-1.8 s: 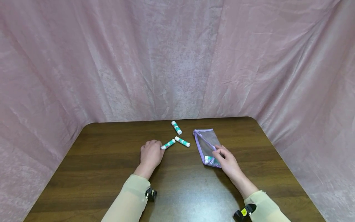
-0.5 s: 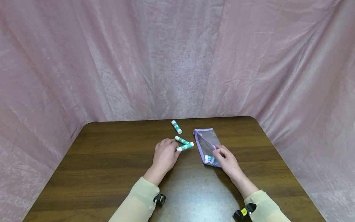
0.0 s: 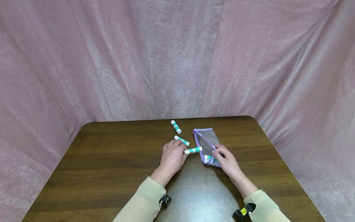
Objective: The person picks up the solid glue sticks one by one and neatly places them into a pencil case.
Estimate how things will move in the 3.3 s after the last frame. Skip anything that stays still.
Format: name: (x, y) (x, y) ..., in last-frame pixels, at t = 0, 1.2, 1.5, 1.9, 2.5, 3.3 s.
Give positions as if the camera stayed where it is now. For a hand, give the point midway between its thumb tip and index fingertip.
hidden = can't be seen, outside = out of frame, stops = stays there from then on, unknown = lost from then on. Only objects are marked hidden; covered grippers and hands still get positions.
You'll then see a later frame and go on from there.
white and green glue stick: (194, 150) (202, 153) (203, 153) (206, 153) (209, 155) (209, 155)
left hand: (185, 153) (193, 154) (194, 153) (196, 153) (198, 153) (199, 155)

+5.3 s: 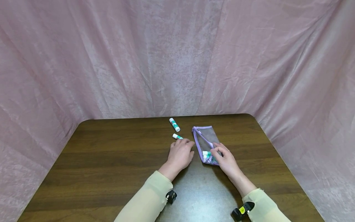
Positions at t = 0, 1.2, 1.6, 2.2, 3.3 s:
white and green glue stick: (179, 138) (181, 140) (181, 140) (179, 142) (190, 145)
left hand: (192, 147) (174, 137) (174, 138) (172, 140) (183, 147)

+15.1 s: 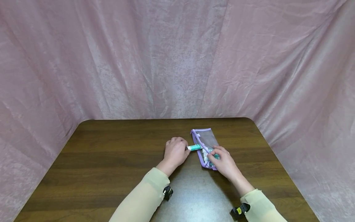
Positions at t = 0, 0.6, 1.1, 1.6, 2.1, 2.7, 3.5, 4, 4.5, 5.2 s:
white and green glue stick: (196, 147) (199, 147) (202, 147) (202, 147) (203, 147) (208, 147) (209, 147) (210, 147) (206, 145) (206, 145)
left hand: (187, 148) (191, 149) (194, 148) (192, 148) (193, 150) (197, 150) (198, 150) (199, 150) (195, 149) (188, 149)

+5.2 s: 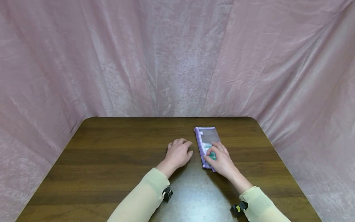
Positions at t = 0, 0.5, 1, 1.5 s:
left hand: (190, 147) (186, 147) (184, 147) (183, 148)

